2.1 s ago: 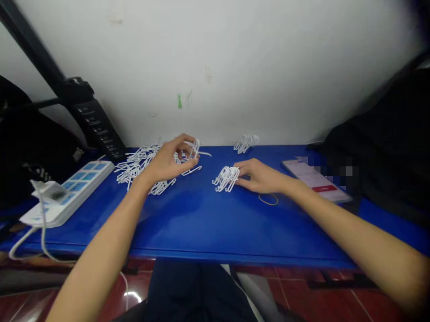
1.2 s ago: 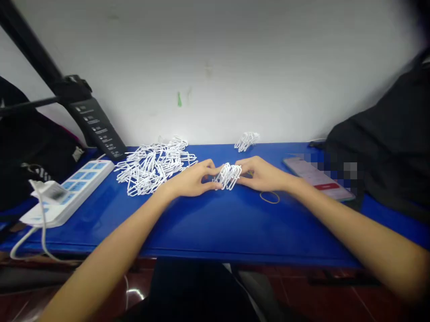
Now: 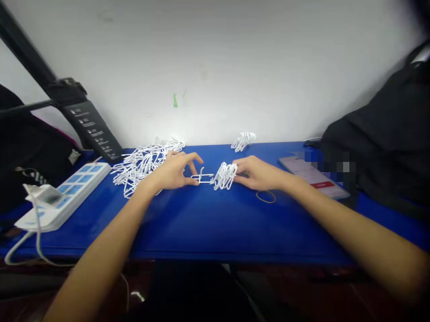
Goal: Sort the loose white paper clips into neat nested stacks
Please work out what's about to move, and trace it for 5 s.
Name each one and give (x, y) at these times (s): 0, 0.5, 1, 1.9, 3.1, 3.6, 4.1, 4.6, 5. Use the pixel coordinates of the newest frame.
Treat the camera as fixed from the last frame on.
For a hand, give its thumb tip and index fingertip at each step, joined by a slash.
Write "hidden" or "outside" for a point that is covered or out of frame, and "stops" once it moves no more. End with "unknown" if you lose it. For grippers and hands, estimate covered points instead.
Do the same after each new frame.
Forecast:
white hanger-shaped clip: (203, 178) (195, 172) (202, 172) (195, 169) (202, 178) (203, 177) (212, 179) (207, 182) (204, 175)
left hand: (198, 183)/(202, 165) (197, 177)/(199, 163) (197, 168)/(204, 170) (200, 177)/(208, 161) (208, 187)/(224, 165) (209, 189)/(225, 163) (219, 192)/(233, 167) (215, 194)/(228, 163) (214, 185)/(221, 157)

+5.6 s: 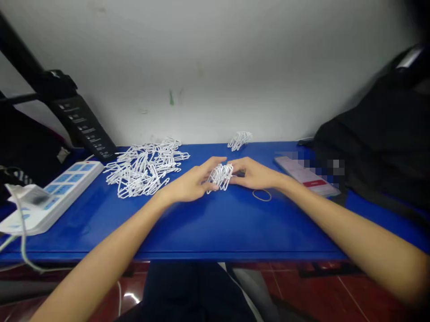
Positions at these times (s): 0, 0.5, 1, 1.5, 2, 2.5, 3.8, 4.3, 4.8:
white hanger-shaped clip: hidden hidden hidden hidden (172, 154) (189, 176) (186, 171) (193, 170) (193, 170)
white hanger-shaped clip: hidden hidden hidden hidden hidden hidden hidden (197, 157) (225, 158)
left hand: (218, 189)/(229, 161) (209, 176)/(211, 152) (171, 162)/(167, 162) (152, 131)/(153, 132) (166, 131)/(172, 142) (186, 152)/(187, 150) (190, 158)/(197, 149) (188, 147)/(194, 147) (187, 142)/(187, 140)

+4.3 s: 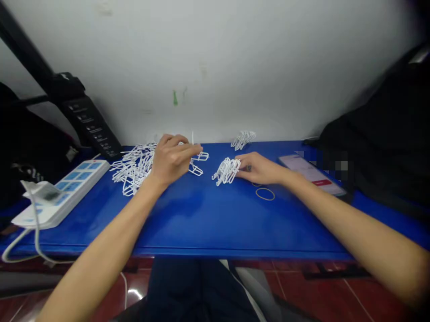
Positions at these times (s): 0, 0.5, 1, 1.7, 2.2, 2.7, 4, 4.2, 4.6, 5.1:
white hanger-shaped clip: (196, 169) (196, 169) (193, 177) (207, 180) (217, 179) (218, 180) hidden hidden hidden hidden
white hanger-shaped clip: hidden hidden hidden hidden hidden hidden (202, 168) (201, 168) (201, 167) (207, 176)
white hanger-shaped clip: (200, 156) (229, 157) stops
left hand: (191, 146)/(198, 146) (190, 141)/(190, 139) (206, 183)/(212, 170) (216, 193)/(213, 179) (227, 187)/(223, 172) (228, 185)/(223, 164) (204, 162)/(205, 162) (199, 162)/(203, 160) (209, 168)/(203, 158) (218, 178)/(210, 167)

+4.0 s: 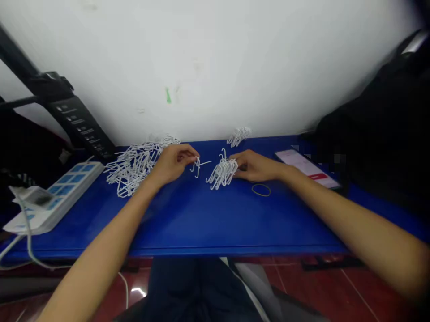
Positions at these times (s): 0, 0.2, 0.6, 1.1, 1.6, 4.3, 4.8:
white hanger-shaped clip: (198, 166) (196, 166) (196, 165) (202, 175) (217, 177) hidden hidden
left hand: (199, 160)/(201, 160) (194, 160)/(199, 158) (204, 166)/(198, 156) (213, 177)/(205, 165) (227, 180)/(219, 166) (220, 150)/(221, 170) (224, 154)/(220, 173)

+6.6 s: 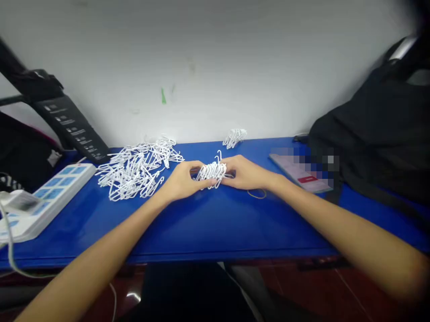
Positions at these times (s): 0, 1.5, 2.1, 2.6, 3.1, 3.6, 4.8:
nested stack of white clips: (212, 174) (208, 171) (195, 165) (193, 167) (196, 169) (199, 170) (181, 160)
tan rubber band: hidden (246, 169) (233, 172) (230, 156) (224, 157) (213, 166) (187, 153)
left hand: (218, 184)/(211, 175) (220, 182)/(211, 176) (213, 165)/(211, 162) (204, 159)/(205, 159) (207, 161)/(210, 160) (214, 165)/(217, 162) (187, 145)/(198, 141)

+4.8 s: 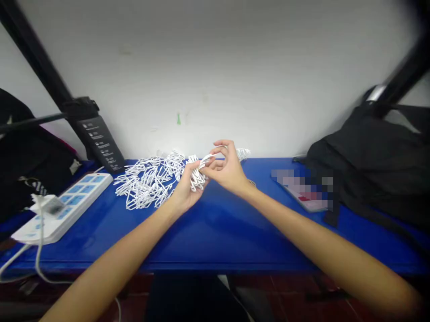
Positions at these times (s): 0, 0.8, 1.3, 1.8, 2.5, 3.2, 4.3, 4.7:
nested stack of white clips: (197, 174) (200, 175) (190, 171) (186, 168) (191, 173) (202, 183) (212, 187) (213, 188)
tan rubber band: (204, 169) (200, 172) (197, 173) (193, 173) hidden hidden hidden hidden
left hand: (202, 162)/(212, 159) (209, 163)/(214, 162) (192, 157)/(200, 155) (185, 156)/(191, 151) (193, 160)/(194, 163) (216, 185)/(211, 187) (221, 204)/(213, 179) (224, 204)/(216, 169)
right hand: (200, 171)/(216, 148) (208, 175)/(209, 146) (198, 177)/(197, 178) (201, 170)/(202, 164) unknown

